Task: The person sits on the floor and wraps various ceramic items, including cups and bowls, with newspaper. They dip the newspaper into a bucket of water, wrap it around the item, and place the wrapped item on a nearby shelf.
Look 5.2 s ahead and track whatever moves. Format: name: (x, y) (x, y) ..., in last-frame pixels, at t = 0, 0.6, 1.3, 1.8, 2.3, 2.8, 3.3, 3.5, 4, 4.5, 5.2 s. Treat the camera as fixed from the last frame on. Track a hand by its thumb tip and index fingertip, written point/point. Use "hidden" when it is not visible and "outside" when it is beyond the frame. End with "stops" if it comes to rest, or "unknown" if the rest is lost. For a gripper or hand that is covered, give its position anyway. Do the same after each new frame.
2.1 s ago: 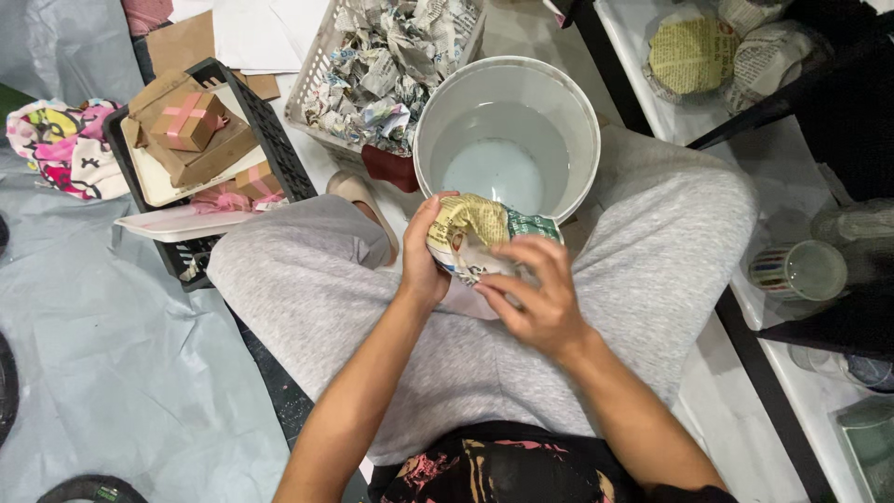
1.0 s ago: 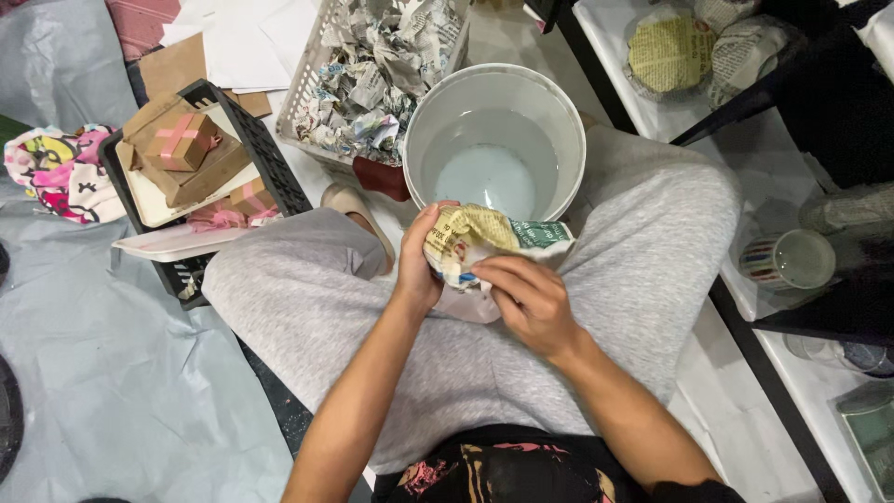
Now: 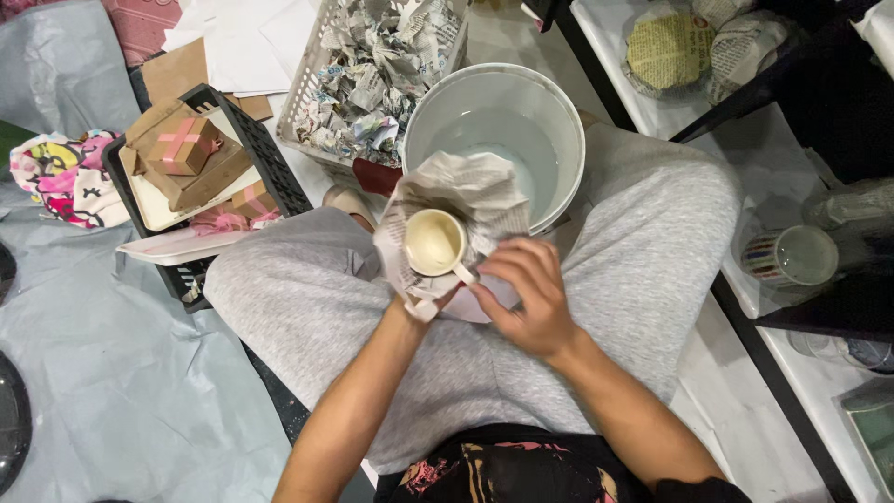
cream ceramic mug: (434, 245) (454, 244) (480, 230) (480, 229) (521, 235) (739, 221) (760, 153) (756, 131) (776, 112) stops
newspaper sheet with yellow and green print: (455, 212) (483, 207) (523, 199) (517, 194) (482, 179) (497, 214) (498, 217) (495, 217) (467, 215) (491, 183) (513, 217)
left hand: (419, 220)/(450, 214) (423, 217)/(450, 216) (469, 257)/(448, 188) (451, 236)/(443, 210) (420, 226)/(436, 210) (446, 236)/(457, 223) (446, 241)/(457, 230) (444, 245)/(460, 234) (435, 237)/(450, 220) (426, 238)/(447, 221) (452, 263)/(461, 228)
right hand: (477, 287)/(487, 271) (480, 281)/(481, 274) (504, 259)/(494, 264) (503, 260)/(496, 266) (556, 268)/(547, 272) (729, 274)/(710, 272) (745, 176)/(721, 181) (748, 153)/(725, 162) (737, 167)/(788, 145) (536, 235)/(568, 185) (560, 232)/(554, 220)

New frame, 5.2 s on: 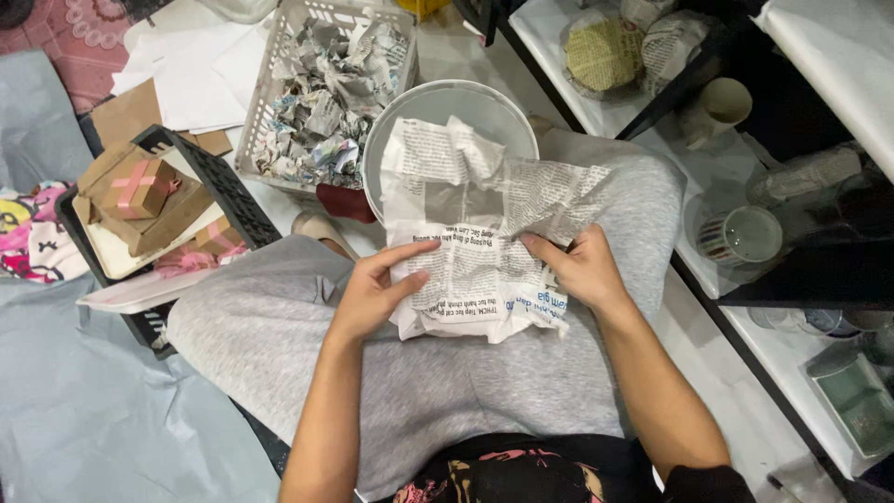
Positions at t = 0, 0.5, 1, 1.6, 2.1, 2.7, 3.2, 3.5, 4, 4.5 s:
newspaper sheet with yellow and green print: (482, 231) (478, 230) (483, 242) (494, 259) (476, 259) (466, 250) (466, 259) (466, 242) (461, 242) (459, 246)
left hand: (427, 280)/(433, 245) (416, 275)/(421, 234) (451, 293)/(449, 244) (419, 316)/(436, 245) (440, 282)/(444, 256) (427, 267)/(423, 252) (432, 263)/(388, 212) (446, 262)/(389, 212) (461, 278)/(449, 235) (453, 298)/(436, 235)
right hand: (528, 240)/(521, 230) (535, 237)/(530, 223) (534, 264)/(534, 237) (521, 268)/(524, 259) (511, 273)/(513, 267) (558, 246)/(544, 208) (495, 272)/(490, 252) (495, 263)/(493, 244) (492, 270)/(508, 215) (485, 293)/(483, 237)

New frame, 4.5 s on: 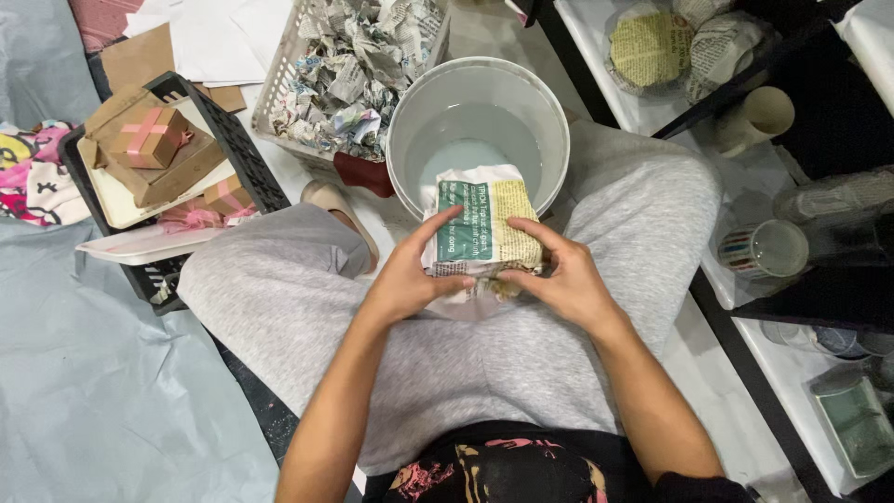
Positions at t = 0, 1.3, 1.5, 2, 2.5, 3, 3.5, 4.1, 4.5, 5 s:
newspaper sheet with yellow and green print: (482, 228) (482, 275) (486, 282) (491, 334) (495, 256) (494, 261) (496, 250) (491, 265) (482, 247) (384, 111)
left hand: (470, 280)/(460, 213) (458, 263)/(467, 264) (455, 273)/(464, 279) (461, 364)/(500, 339) (495, 275)/(506, 252) (491, 275)/(500, 232) (474, 253)/(463, 210) (475, 257)/(482, 253) (467, 256)/(471, 247) (406, 220)/(381, 192)
right hand: (503, 278)/(508, 221) (534, 291)/(521, 267) (550, 285)/(528, 283) (541, 297)/(532, 307) (493, 297)/(507, 222) (491, 276)/(495, 241) (513, 254)/(511, 238) (509, 260)/(503, 252) (494, 243)/(492, 246) (403, 101)/(406, 94)

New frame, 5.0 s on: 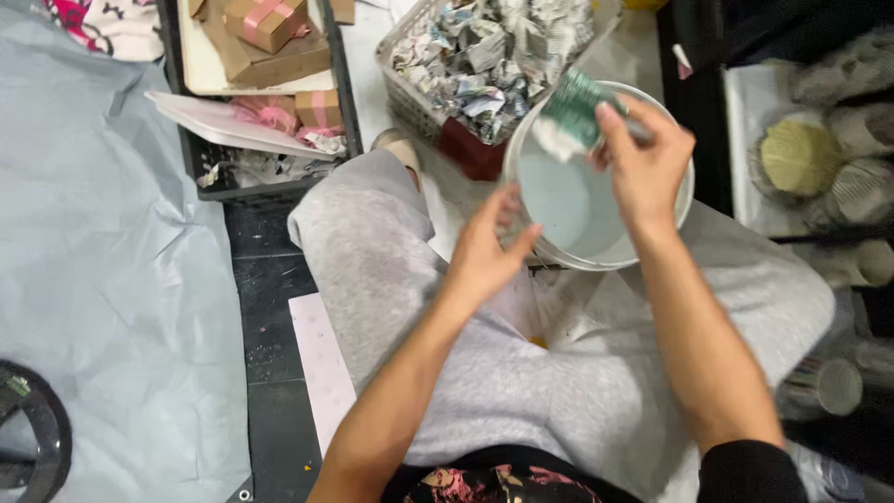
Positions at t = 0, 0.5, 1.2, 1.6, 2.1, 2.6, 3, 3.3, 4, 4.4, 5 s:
newspaper sheet with yellow and green print: (573, 113) (475, 85) (480, 83) hidden hidden hidden hidden hidden hidden hidden hidden
left hand: (540, 231)/(521, 189) (548, 261)/(530, 222) (563, 255)/(545, 218) (562, 275)/(553, 239) (625, 345)/(636, 339) (621, 362)/(632, 355) (626, 366)/(636, 356) (623, 366)/(635, 356) (626, 370)/(638, 359) stops
right hand: (602, 114)/(604, 105) (489, 85)/(486, 77) (472, 116)/(475, 106) (529, 205)/(515, 183) (751, 360)/(772, 342) outside (881, 319)/outside outside outside outside outside

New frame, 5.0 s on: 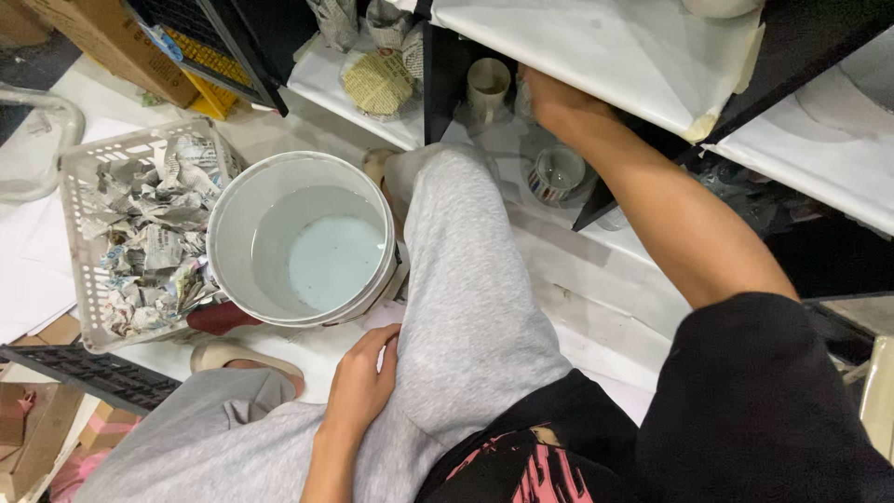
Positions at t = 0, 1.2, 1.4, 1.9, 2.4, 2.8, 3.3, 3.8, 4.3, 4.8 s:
tall newspaper-wrapped item: (528, 95) (311, 365) (317, 355) (297, 345) (257, 345) (287, 332) (293, 341) (305, 334) (312, 324) (314, 326)
left hand: (392, 342)/(398, 325) (377, 356)/(353, 321) (363, 351)/(353, 316) (297, 327)/(324, 303) (242, 332)/(280, 299) (278, 321)/(321, 295) (290, 316)/(323, 302) (295, 316)/(325, 303) (296, 316)/(328, 297) (313, 315)/(343, 303)
right hand: (555, 84)/(543, 45) (343, 363)/(321, 310) (351, 323)/(351, 311) (354, 332)/(336, 303) (330, 350)/(322, 336) (332, 348)/(331, 336) (331, 341)/(329, 332) (352, 300)/(348, 296) (355, 316)/(332, 316) (328, 343)/(320, 341)

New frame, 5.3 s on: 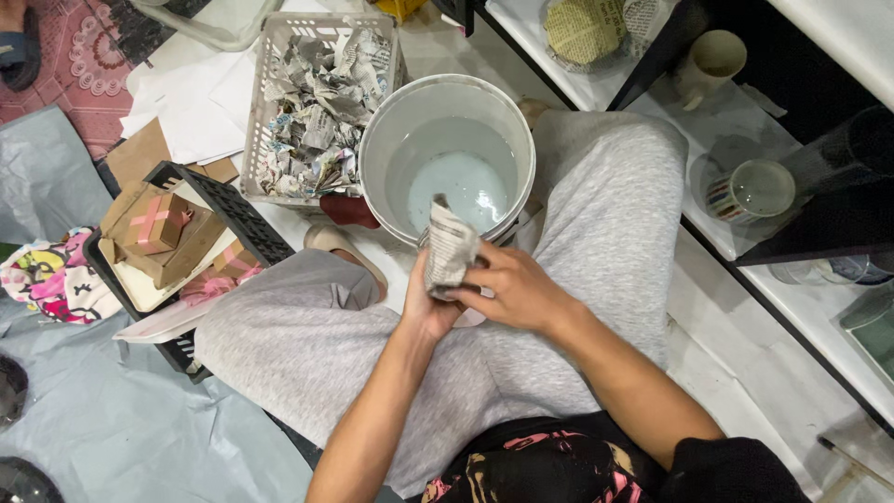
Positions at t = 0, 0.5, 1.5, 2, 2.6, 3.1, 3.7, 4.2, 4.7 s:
tall newspaper-wrapped item: (448, 251) (428, 266) (414, 267) (409, 279) (412, 284) (472, 274) (448, 273) (417, 274) (434, 270)
left hand: (429, 244)/(460, 244) (423, 244)/(441, 237) (400, 244)/(426, 237) (382, 237)/(417, 222) (378, 240)/(416, 220) (471, 261)/(450, 229) (412, 238)/(447, 229) (402, 237)/(434, 223) (409, 239)/(441, 230)
right hand: (455, 300)/(446, 279) (433, 322)/(417, 313) (430, 338)/(431, 313) (427, 351)/(398, 333) (436, 366)/(415, 342) (536, 240)/(496, 242) (492, 301)/(460, 267) (421, 385)/(398, 337) (446, 315)/(431, 307)

